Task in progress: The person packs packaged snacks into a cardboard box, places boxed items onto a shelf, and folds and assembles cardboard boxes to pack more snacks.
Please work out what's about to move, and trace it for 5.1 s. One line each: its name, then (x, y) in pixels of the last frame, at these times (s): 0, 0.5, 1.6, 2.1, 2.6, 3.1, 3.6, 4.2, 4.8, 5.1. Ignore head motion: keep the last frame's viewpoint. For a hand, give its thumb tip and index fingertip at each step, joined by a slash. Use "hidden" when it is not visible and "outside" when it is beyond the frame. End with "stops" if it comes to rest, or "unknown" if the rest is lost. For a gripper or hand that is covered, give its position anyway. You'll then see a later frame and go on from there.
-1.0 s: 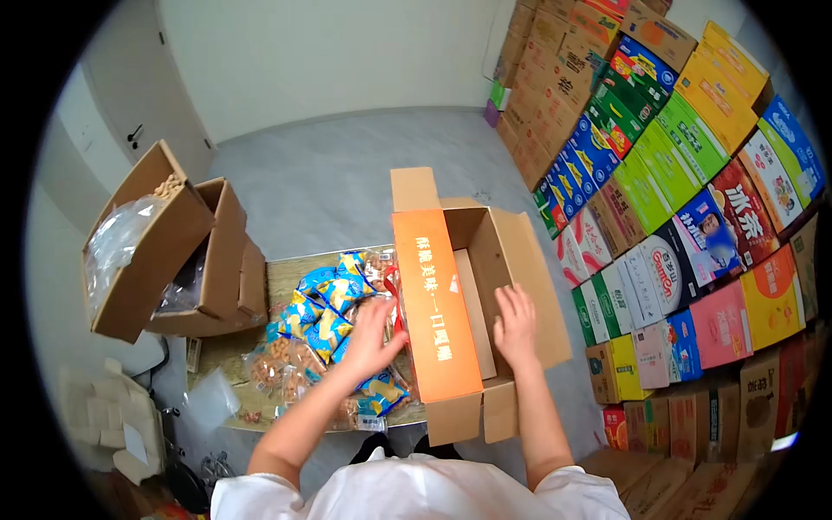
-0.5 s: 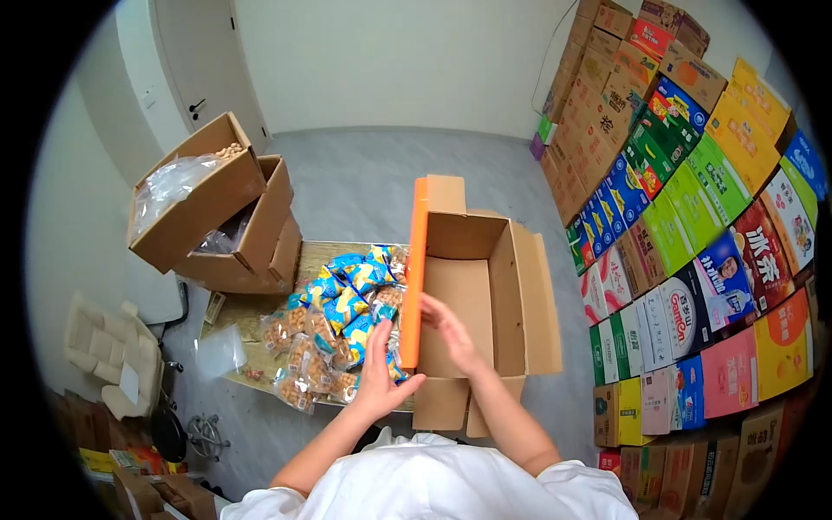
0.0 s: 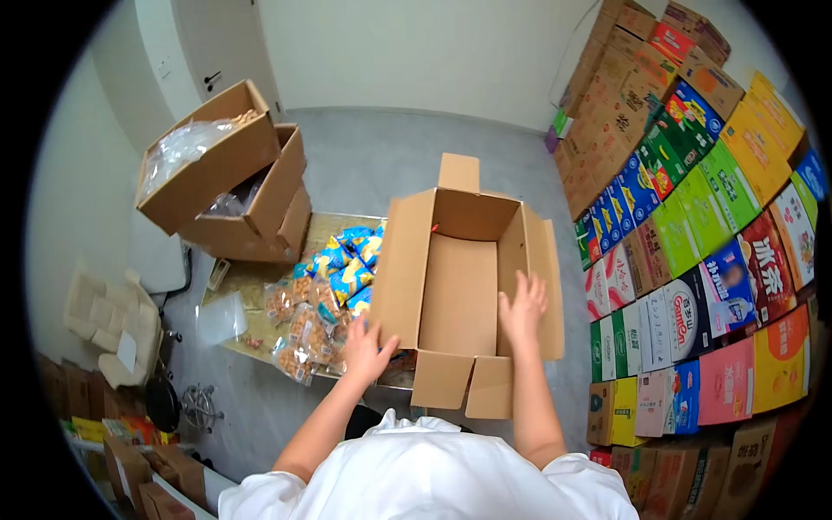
clear snack bag with teal label: (309, 333) (309, 333) (309, 333) (309, 340) (397, 306) (450, 288) (458, 295) (472, 304) (478, 300) (485, 290)
left hand: (395, 340)/(376, 321) (430, 343)/(412, 319) (331, 342)/(302, 326) (314, 355)/(297, 345) (395, 314)/(374, 285) (459, 306)/(435, 282) (461, 303)/(441, 274) (469, 328)/(463, 279) (471, 327)/(467, 280) (452, 299)/(453, 298)
right hand: (511, 297)/(526, 272) (506, 310)/(519, 280) (407, 336)/(400, 323) (405, 334)/(397, 320) (431, 297)/(411, 305) (478, 287)/(471, 278) (478, 285)/(469, 278) (495, 304)/(481, 281) (498, 286)/(495, 300) (524, 278)/(516, 290)

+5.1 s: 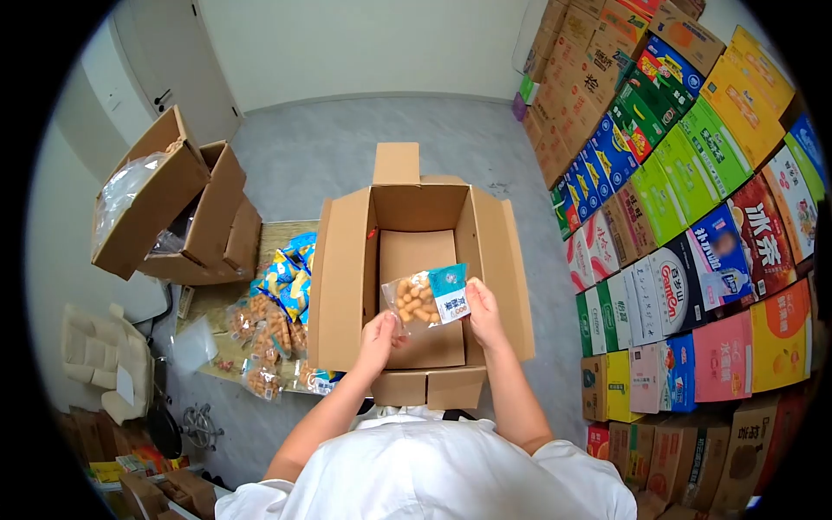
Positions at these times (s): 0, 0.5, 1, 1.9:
clear snack bag with teal label: (428, 299) (423, 303) (430, 322) (416, 337)
left hand: (390, 315)/(396, 310) (385, 318)/(399, 321) (377, 304)/(389, 323) (370, 306)/(373, 325)
right hand: (470, 283)/(462, 297) (468, 292)/(453, 311) (478, 310)/(470, 328) (459, 315)/(459, 316)

